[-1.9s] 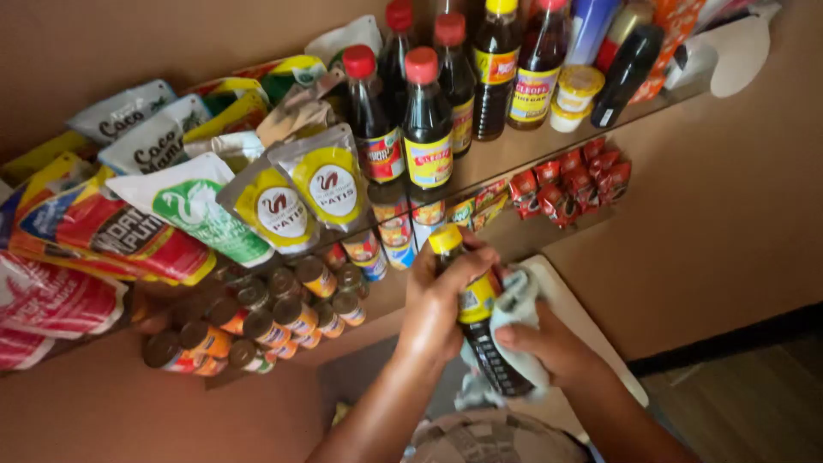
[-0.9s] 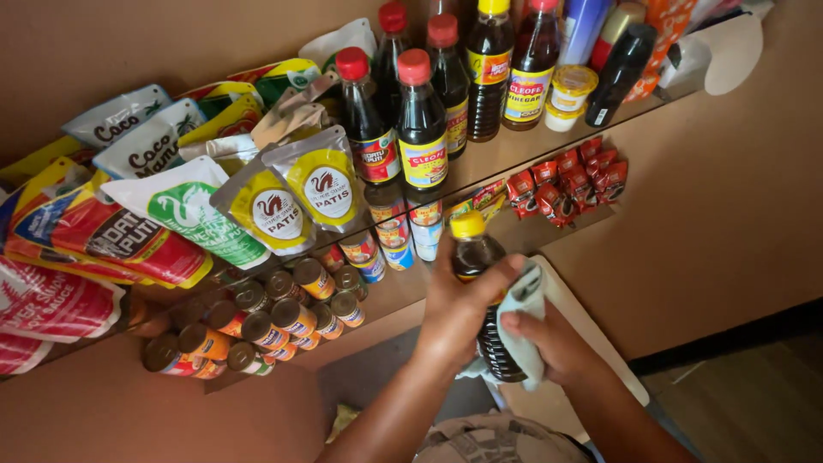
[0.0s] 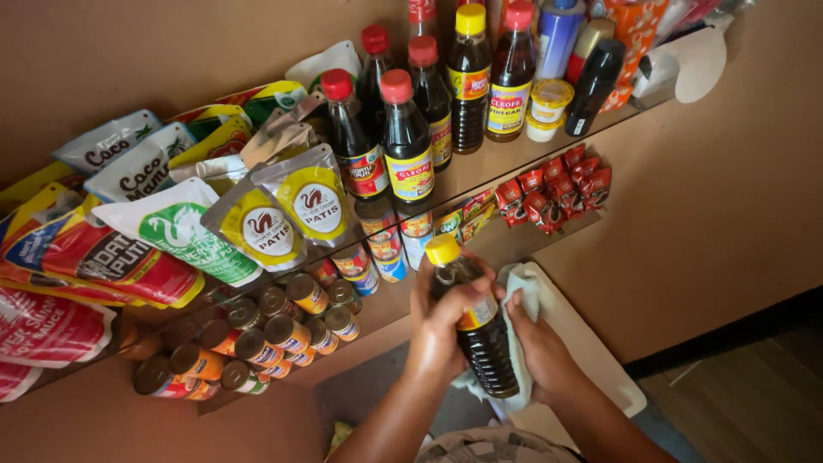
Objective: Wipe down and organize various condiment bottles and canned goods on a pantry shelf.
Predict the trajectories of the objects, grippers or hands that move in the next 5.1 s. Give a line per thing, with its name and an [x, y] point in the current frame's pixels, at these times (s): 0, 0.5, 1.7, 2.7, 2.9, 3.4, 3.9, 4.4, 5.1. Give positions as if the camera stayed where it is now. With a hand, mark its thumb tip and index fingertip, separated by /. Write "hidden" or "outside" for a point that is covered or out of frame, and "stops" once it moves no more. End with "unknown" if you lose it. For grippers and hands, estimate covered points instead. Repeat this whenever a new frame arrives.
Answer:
yellow-capped dark sauce bottle: [475, 319] [482, 312] [469, 309] [468, 289] [469, 297] [506, 319] [477, 308] [487, 330] [474, 322]
light blue cloth: [518, 328] [493, 383] [500, 377] [508, 331] [512, 336] [555, 371] [500, 349] [534, 360] [503, 363]
left hand: [477, 290]/[468, 256] [517, 318]/[492, 279] [510, 304]/[473, 272] [499, 282]/[481, 260] [494, 289]/[475, 257] [506, 278]/[507, 242] [490, 262]/[481, 260] [483, 270]/[482, 266] [483, 276]/[483, 278]
right hand: [517, 296]/[480, 299] [495, 318]/[471, 319] [499, 317]/[478, 321] [497, 332]/[495, 308] [513, 322]/[501, 304] [510, 328]/[492, 309] [488, 341]/[483, 315] [516, 306]/[478, 317] [500, 343]/[484, 324]

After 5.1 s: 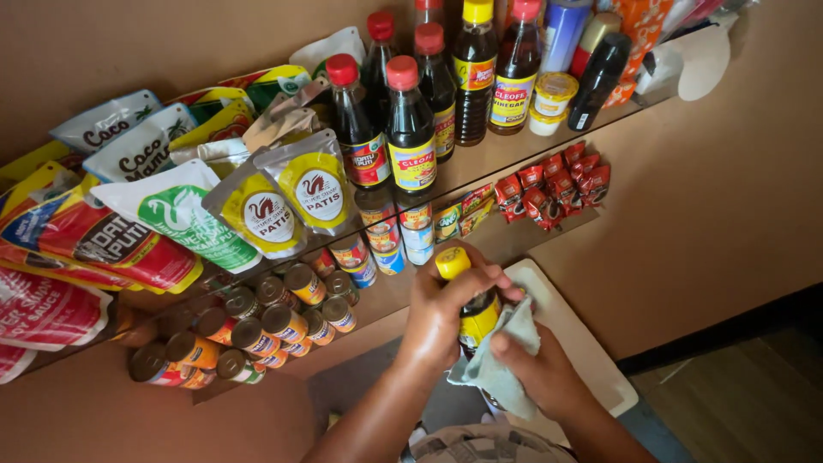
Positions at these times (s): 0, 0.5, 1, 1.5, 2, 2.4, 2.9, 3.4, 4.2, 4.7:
yellow-capped dark sauce bottle: [476, 319] [492, 340] [470, 313] [475, 313] [474, 314] [473, 315] [467, 297] [536, 237] [516, 74] [513, 72]
light blue cloth: [502, 360] [548, 398] [517, 348] [517, 377] [530, 381] [532, 395] [540, 329] [549, 297] [526, 131] [521, 129]
red-capped Cleofe bottle with yellow label: [410, 135] [410, 135] [410, 135] [410, 135] [410, 135] [410, 135] [410, 135] [410, 135] [378, 120] [384, 118]
left hand: [486, 273]/[485, 274] [483, 274]/[487, 268] [460, 251]/[457, 248] [465, 254]/[468, 247] [460, 251]/[462, 246] [444, 241]/[447, 238] [471, 261]/[460, 245] [590, 279]/[524, 163] [415, 170]/[373, 158] [411, 165]/[359, 134]
right hand: [500, 340]/[484, 320] [538, 355]/[486, 346] [519, 327]/[513, 340] [511, 387]/[481, 358] [545, 347]/[484, 334] [540, 390]/[491, 353] [549, 344]/[541, 301] [504, 306]/[521, 271] [480, 127]/[518, 95] [476, 130]/[523, 98]

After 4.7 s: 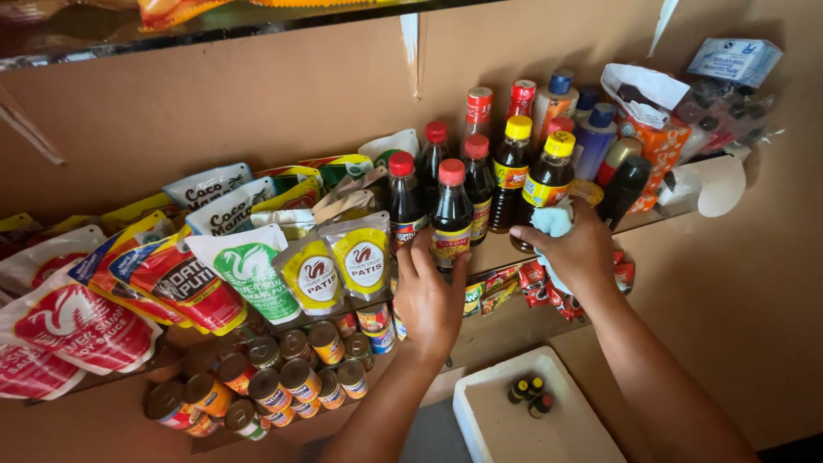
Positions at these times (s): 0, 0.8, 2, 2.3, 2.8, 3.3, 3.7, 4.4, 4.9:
yellow-capped dark sauce bottle: [544, 190] [541, 189] [535, 184] [541, 185] [542, 179] [539, 182] [541, 183] [538, 186] [537, 213]
light blue cloth: [552, 231] [549, 239] [548, 237] [552, 237] [552, 234] [550, 235] [551, 238] [560, 246] [630, 355]
red-capped Cleofe bottle with yellow label: [450, 219] [444, 216] [426, 203] [431, 200] [429, 196] [427, 197] [429, 196] [427, 202] [430, 239]
red-capped Datu Puti bottle with red label: [406, 206] [406, 206] [384, 207] [387, 204] [386, 202] [384, 200] [386, 200] [387, 251] [387, 251]
left hand: [465, 256]/[427, 229] [457, 252]/[423, 224] [443, 243]/[429, 239] [445, 241]/[431, 237] [444, 240]/[432, 240] [442, 238]/[431, 241] [439, 240]/[429, 239] [454, 265]/[439, 253] [461, 388]/[457, 382]
right hand: [516, 231]/[551, 209] [518, 238]/[555, 197] [517, 239]/[550, 207] [520, 237]/[552, 200] [523, 235]/[552, 204] [519, 236]/[547, 201] [523, 238]/[552, 212] [534, 247]/[562, 221] [606, 350]/[622, 337]

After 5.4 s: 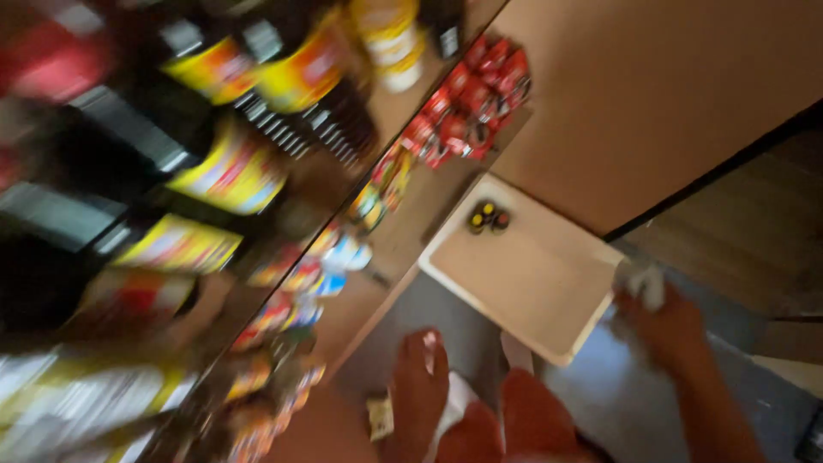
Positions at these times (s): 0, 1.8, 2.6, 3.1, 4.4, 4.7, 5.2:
light blue cloth: [640, 293] [555, 316] [421, 325] [418, 396] [421, 453] [423, 410] [444, 433]
red-capped Cleofe bottle with yellow label: [499, 223] [502, 337] [411, 339] [383, 349] [398, 364] [402, 344] [379, 368]
left hand: [434, 339]/[430, 332] [493, 394]/[481, 363] [385, 442]/[349, 379] [354, 404]/[306, 367] [343, 448]/[316, 429] [292, 438]/[251, 385] [207, 439]/[231, 436]
right hand: [618, 289]/[633, 288] [545, 271]/[552, 228] [430, 285]/[396, 294] [411, 363]/[392, 370] [398, 355]/[369, 371] [417, 344]/[387, 354] [425, 343]/[395, 383]

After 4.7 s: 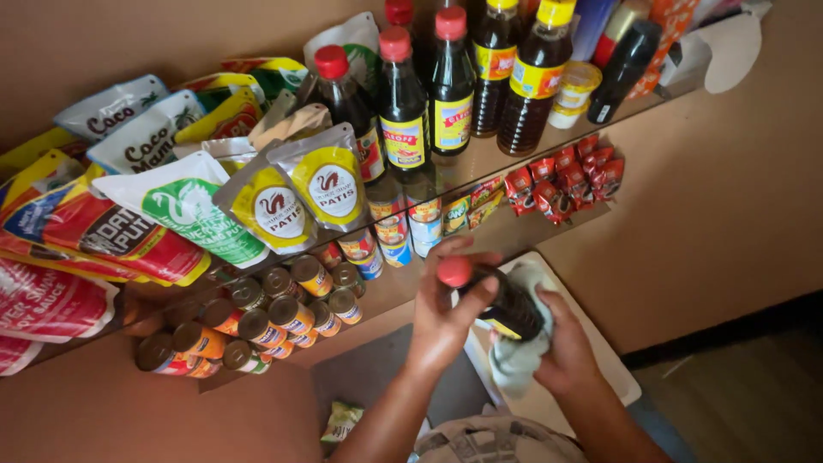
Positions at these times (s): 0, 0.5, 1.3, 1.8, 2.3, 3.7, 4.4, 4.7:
light blue cloth: [521, 337] [532, 357] [500, 318] [516, 354] [504, 387] [503, 353] [516, 373] [496, 324]
red-capped Cleofe bottle with yellow label: [495, 302] [479, 308] [470, 304] [484, 329] [476, 330] [458, 289] [473, 311] [463, 302]
left hand: [495, 283]/[472, 247] [458, 258]/[460, 266] [480, 255]/[480, 267] [475, 268]/[479, 272] [502, 285]/[485, 297] [441, 236]/[445, 243] [475, 261]/[461, 264] [477, 269]/[468, 267]
right hand: [536, 290]/[507, 291] [541, 293]/[508, 311] [486, 330]/[492, 286] [513, 332]/[476, 326] [501, 310]/[476, 323] [531, 318]/[504, 323] [499, 318]/[469, 329] [470, 345]/[476, 303]

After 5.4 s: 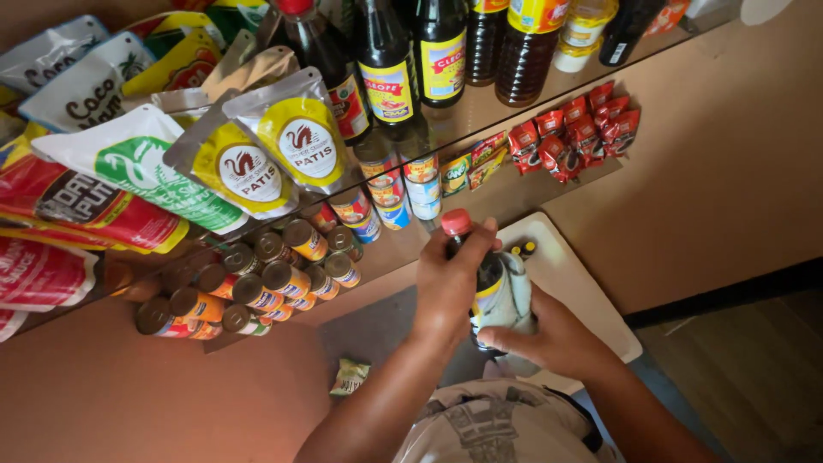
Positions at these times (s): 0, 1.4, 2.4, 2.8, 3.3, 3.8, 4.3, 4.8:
light blue cloth: [511, 306] [542, 319] [541, 318] [535, 317] [532, 317] [534, 317] [523, 321] [539, 314]
left hand: [488, 225]/[485, 235] [447, 211]/[455, 223] [435, 214]/[440, 224] [444, 217]/[451, 224] [443, 219]/[451, 231] [448, 223]/[454, 236] [451, 226]/[458, 237] [449, 225]/[455, 227]
right hand: [487, 335]/[484, 296] [526, 335]/[526, 308] [528, 331]/[522, 309] [515, 327]/[517, 292] [522, 336]/[518, 313] [521, 339]/[516, 312] [510, 339]/[503, 318] [526, 321]/[523, 301]

